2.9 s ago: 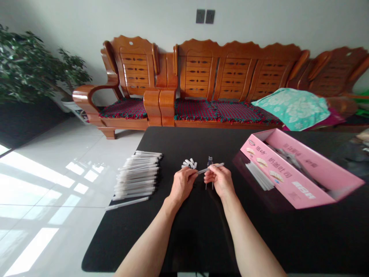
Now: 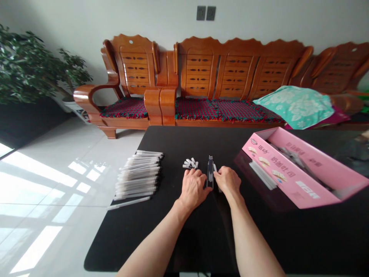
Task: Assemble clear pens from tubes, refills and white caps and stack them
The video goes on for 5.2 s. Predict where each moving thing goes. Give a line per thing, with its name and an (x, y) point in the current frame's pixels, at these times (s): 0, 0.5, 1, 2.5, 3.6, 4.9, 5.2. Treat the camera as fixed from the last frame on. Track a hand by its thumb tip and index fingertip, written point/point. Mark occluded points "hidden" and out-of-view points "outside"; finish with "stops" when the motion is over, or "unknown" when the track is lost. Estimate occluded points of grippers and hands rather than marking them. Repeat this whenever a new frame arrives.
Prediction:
clear pen tube: (216, 172) (216, 178) hidden (228, 161) (224, 163) (215, 166) (214, 166)
left hand: (211, 188)/(206, 183) (203, 181)/(201, 183) (197, 174)/(196, 177) (202, 175)/(201, 171) (197, 184)/(201, 186) (200, 171)/(198, 171) (201, 171)/(198, 172)

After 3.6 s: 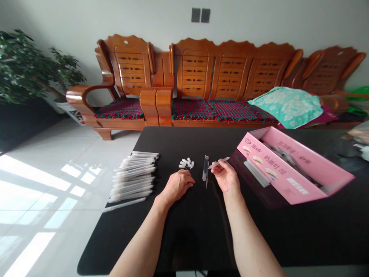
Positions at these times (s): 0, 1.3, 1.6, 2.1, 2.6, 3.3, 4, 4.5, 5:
clear pen tube: (219, 162) (210, 165) stops
left hand: (193, 184)/(196, 185) (195, 171)/(193, 171) (195, 170)/(193, 171) (196, 171)/(193, 172) (193, 167)/(193, 175) (197, 171)/(193, 173) (194, 168)/(193, 176) (196, 170)/(193, 177) (195, 171)/(193, 174)
right hand: (220, 162)/(219, 161) (210, 165)/(211, 163) (209, 165)/(210, 164) stops

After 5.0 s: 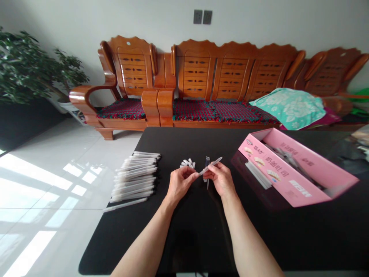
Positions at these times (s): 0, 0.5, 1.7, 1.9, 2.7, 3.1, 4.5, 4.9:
white pen cap: hidden (183, 167) (192, 171) (193, 172) (197, 173) (193, 171) hidden hidden
left hand: (196, 172)/(195, 175) (182, 170)/(185, 166) (195, 171)/(193, 172) (196, 171)/(195, 173) (198, 173)/(198, 175) (193, 172)/(194, 172) (137, 171)/(138, 168) (180, 166)/(184, 166)

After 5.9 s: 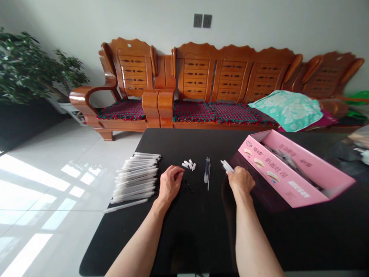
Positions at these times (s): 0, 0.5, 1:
bunch of clear pen tubes: (231, 172) (227, 171) (222, 174)
left hand: (182, 173)/(185, 172) (183, 177)/(188, 175) (186, 181)/(190, 179)
right hand: (229, 172)/(233, 173) (226, 173)/(228, 172) (226, 163)/(227, 164)

